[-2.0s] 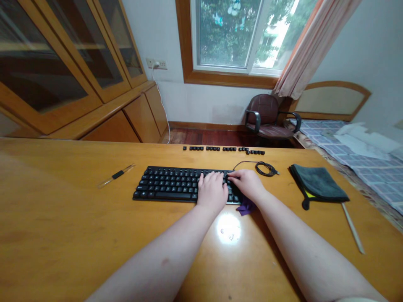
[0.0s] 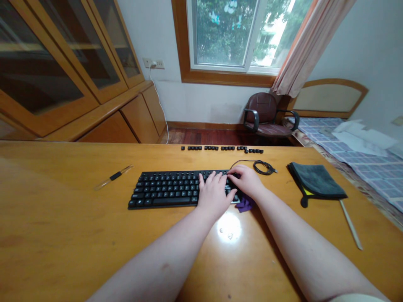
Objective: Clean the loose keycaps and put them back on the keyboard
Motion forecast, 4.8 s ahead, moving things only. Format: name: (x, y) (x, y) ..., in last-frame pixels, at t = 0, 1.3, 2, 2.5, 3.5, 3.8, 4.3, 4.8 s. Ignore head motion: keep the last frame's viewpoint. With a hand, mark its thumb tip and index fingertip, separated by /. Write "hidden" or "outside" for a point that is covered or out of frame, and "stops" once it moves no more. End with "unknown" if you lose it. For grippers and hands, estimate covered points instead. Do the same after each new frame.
purple cloth: (244, 204) (258, 187) (258, 186) (259, 185) (254, 206) (251, 194) (244, 195) (244, 193)
black keycap: (246, 152) (246, 152) (246, 152) (246, 154) (241, 181) (243, 183) stops
left hand: (234, 190)/(227, 177) (228, 183)/(227, 175) (229, 184)/(230, 178) (229, 184)/(230, 178) (237, 189)/(242, 178) (237, 187)/(239, 181) (239, 190)/(240, 184) (239, 190)/(240, 184)
right hand: (229, 175)/(227, 175) (249, 156)/(250, 150) (246, 156)/(247, 152) (246, 156)/(246, 152) (242, 185)/(244, 180) (248, 185)/(249, 181) (246, 180)/(242, 171) (250, 177)/(252, 174)

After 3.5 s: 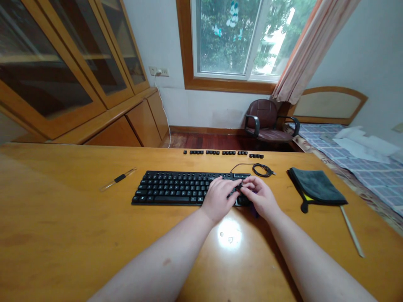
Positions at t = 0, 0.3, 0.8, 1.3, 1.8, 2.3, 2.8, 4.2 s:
purple cloth: (254, 210) (251, 198) (245, 198) (244, 197) (245, 194) (248, 198) (244, 191) (236, 199)
right hand: (242, 188)/(244, 184) (248, 188)/(249, 185) (246, 184)/(242, 175) (250, 181)/(252, 178) (250, 181)/(255, 179) (253, 187)/(254, 186) (244, 188)/(245, 177) (239, 191)/(238, 182)

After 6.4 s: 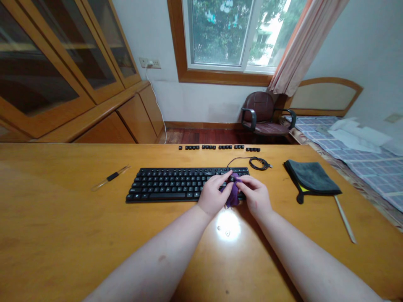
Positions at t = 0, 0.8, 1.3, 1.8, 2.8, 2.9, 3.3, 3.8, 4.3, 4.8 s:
purple cloth: (234, 193) (235, 193) (233, 197) (235, 198) (235, 195) (237, 195) (236, 193) (244, 190) (247, 202) (249, 201)
left hand: (230, 183)/(234, 172) (232, 184)/(234, 178) (233, 187)/(230, 186) (233, 188)/(230, 187) (235, 189)/(237, 186) (235, 189)/(236, 185) (235, 189)/(237, 186) (230, 183)/(232, 175) (228, 182)/(232, 174) (228, 186)/(223, 172)
right hand: (238, 184)/(237, 182) (241, 181)/(239, 177) (236, 185)/(233, 182) (235, 186)/(231, 184) (237, 183)/(235, 181) (238, 181)/(236, 180) (237, 182)/(235, 179) (249, 179)/(247, 179) (236, 188)/(233, 182) (239, 178)/(237, 172)

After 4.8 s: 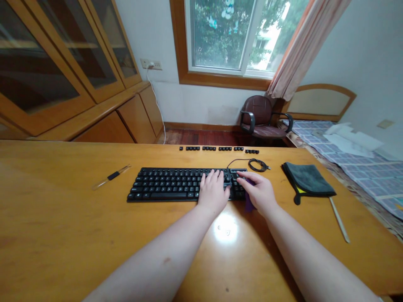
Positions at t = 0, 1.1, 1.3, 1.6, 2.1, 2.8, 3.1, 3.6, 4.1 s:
purple cloth: (249, 201) (246, 195) (246, 196) (246, 196) (259, 181) (257, 181) (256, 181) (241, 202) (239, 202)
black keycap: (238, 175) (227, 172) (226, 173) (227, 173) hidden hidden hidden hidden hidden
black keycap: (247, 151) (247, 151) (247, 151) (247, 151) (247, 151) (246, 154) (246, 157) (232, 178) (230, 177)
left hand: (228, 186)/(224, 173) (230, 188)/(227, 175) (230, 188)/(227, 176) (231, 189)/(226, 177) (230, 185)/(224, 175) (230, 185)/(224, 175) (229, 185)/(225, 174) (228, 184)/(235, 174) (226, 181)/(232, 172)
right hand: (239, 178)/(237, 173) (229, 174)/(226, 174) (228, 174)/(226, 174) (229, 174)/(226, 175) (253, 158)/(255, 154) (246, 156)/(248, 155) (245, 158)/(246, 157) (232, 180)/(232, 177) (232, 181)/(230, 174)

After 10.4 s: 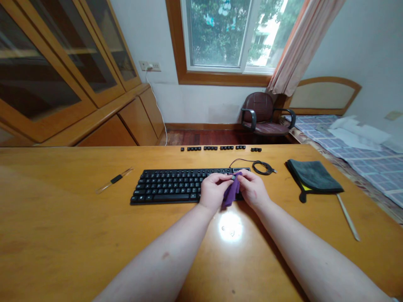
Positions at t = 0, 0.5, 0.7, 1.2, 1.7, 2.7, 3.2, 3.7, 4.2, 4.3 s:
purple cloth: (232, 190) (232, 189) (232, 189) (231, 189) (232, 190) (233, 188) (239, 196) (242, 192) (248, 196) (247, 196)
black keycap: (233, 177) (233, 176) (233, 177) hidden hidden (232, 176) (232, 176) (240, 171) (237, 173) (236, 173)

